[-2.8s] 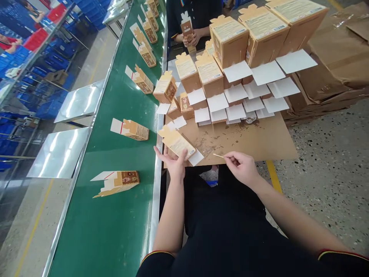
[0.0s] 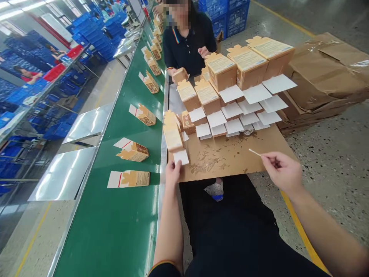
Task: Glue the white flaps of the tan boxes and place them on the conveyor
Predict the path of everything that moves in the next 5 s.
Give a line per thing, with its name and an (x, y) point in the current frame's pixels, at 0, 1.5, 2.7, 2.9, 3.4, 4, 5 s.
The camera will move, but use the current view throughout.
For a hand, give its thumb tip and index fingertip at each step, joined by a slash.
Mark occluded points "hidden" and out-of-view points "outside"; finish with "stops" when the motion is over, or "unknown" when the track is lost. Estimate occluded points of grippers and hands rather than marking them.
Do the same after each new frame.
thin glue stick: (255, 153) (211, 173) (233, 170) (234, 166) (250, 161) (250, 129) (211, 175)
tan box with white flaps: (173, 135) (192, 159) (137, 147) stops
tan box with white flaps: hidden (171, 111) (171, 111) (171, 111) (169, 136) (179, 160) (189, 161)
left hand: (180, 158)/(176, 162) (202, 166)/(185, 159) (136, 189)/(116, 201) (147, 158)/(139, 162) (184, 154)/(174, 152) (182, 159)/(172, 153) (204, 167)/(185, 160)
right hand: (259, 157)/(258, 160) (216, 174)/(215, 180) (237, 172)/(237, 176) (240, 168)/(240, 173) (256, 164)/(254, 167) (250, 129)/(256, 135) (217, 177)/(216, 183)

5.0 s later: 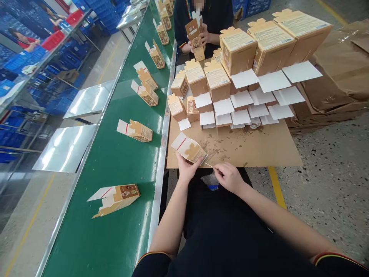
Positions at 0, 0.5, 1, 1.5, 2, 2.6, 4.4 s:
thin glue stick: (209, 165) (219, 173) (220, 168) (231, 166) (261, 134) (228, 147) (224, 163)
tan box with white flaps: (189, 148) (188, 152) (173, 123) (152, 82) stops
tan box with white flaps: (176, 108) (176, 108) (176, 108) (176, 108) (178, 118) (182, 140) (136, 127)
right hand: (215, 168)/(213, 173) (225, 175)/(223, 180) (226, 170)/(224, 175) (236, 168)/(235, 173) (263, 139)/(261, 144) (234, 149)/(232, 152) (230, 165)/(228, 169)

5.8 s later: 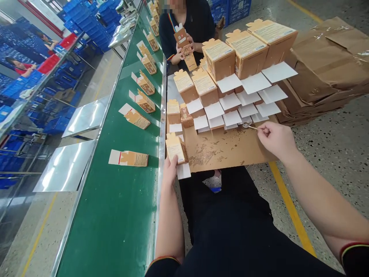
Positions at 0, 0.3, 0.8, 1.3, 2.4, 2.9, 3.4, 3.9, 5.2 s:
thin glue stick: (253, 128) (250, 124) (209, 158) (218, 161) (224, 161) (218, 162) (261, 156) (252, 152) (203, 157)
tan box with white flaps: (175, 150) (174, 165) (180, 149) (190, 150) (121, 184) (127, 170) (139, 104) stops
tan box with white flaps: hidden hidden hidden hidden (170, 107) (170, 107) (170, 107) (167, 108) (179, 148)
left hand: (176, 154)/(176, 149) (178, 173)/(175, 162) (188, 153)/(180, 147) (204, 159)/(187, 153) (144, 177)/(124, 181) (149, 172)/(132, 170) (136, 166)/(122, 170) (170, 110)/(168, 113) (189, 155)/(178, 146)
right hand: (256, 130)/(257, 133) (245, 122)/(254, 128) (213, 160)/(211, 164) (223, 163)/(221, 168) (229, 164)/(229, 167) (224, 164)/(223, 168) (266, 159)/(263, 162) (257, 156)/(256, 158) (206, 160)/(206, 165)

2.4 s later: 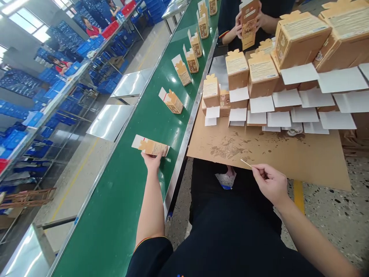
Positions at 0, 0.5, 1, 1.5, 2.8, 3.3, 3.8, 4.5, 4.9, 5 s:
thin glue stick: (247, 163) (240, 161) (296, 173) (287, 164) (223, 152) (228, 159) (239, 165) (268, 162) (278, 157) (290, 144)
tan box with white flaps: (153, 147) (157, 139) (191, 77) stops
tan box with white flaps: (210, 89) (210, 89) (210, 89) (208, 90) (208, 134) (211, 138) (198, 137) (171, 124) stops
tan box with white flaps: hidden hidden hidden hidden (214, 87) (214, 87) (214, 87) (214, 87) (199, 91) (195, 92)
left hand: (164, 150)/(148, 148) (168, 148)/(155, 141) (161, 138)/(150, 137) (206, 94)/(202, 97) (212, 144)/(203, 133) (218, 150)/(203, 136) (205, 146)/(192, 137) (183, 101)/(179, 98) unknown
right hand: (252, 167)/(250, 171) (247, 165)/(244, 169) (303, 178)/(295, 179) (293, 171)/(288, 173) (226, 155)/(224, 160) (234, 163)/(232, 169) (246, 170)/(242, 174) (275, 167)/(271, 171) (286, 161)/(279, 165) (295, 151)/(290, 155)

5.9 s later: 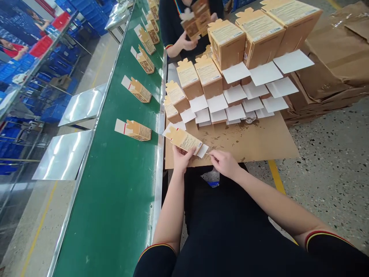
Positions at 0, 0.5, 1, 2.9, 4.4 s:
thin glue stick: (208, 154) (226, 153) (234, 153) (263, 148) (207, 160)
tan box with white flaps: (183, 139) (194, 145) (147, 157) (130, 105) (130, 105)
tan box with white flaps: (177, 96) (177, 96) (177, 96) hidden (186, 147)
left hand: (195, 148)/(182, 140) (205, 154)/(190, 144) (165, 156)/(145, 154) unknown
right hand: (211, 157)/(209, 161) (231, 156)/(230, 161) (239, 155)/(238, 160) (269, 152)/(266, 154) (213, 162)/(212, 169)

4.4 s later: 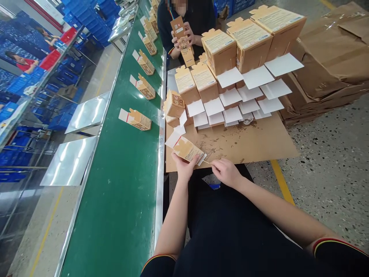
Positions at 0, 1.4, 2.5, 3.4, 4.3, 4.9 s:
thin glue stick: (208, 162) (232, 156) (255, 123) (211, 155) (226, 162) (240, 155)
tan box with white flaps: (186, 149) (139, 114) stops
tan box with white flaps: (174, 104) (172, 111) (182, 145) (183, 143) hidden (129, 159)
left hand: (198, 155)/(180, 149) (187, 129)/(181, 120) (179, 147)/(177, 144) (194, 150)/(184, 143) unknown
right hand: (213, 164)/(212, 170) (238, 159)/(237, 163) (259, 126)/(260, 131) (214, 158)/(212, 163) (231, 165)/(230, 169) (244, 157)/(243, 162)

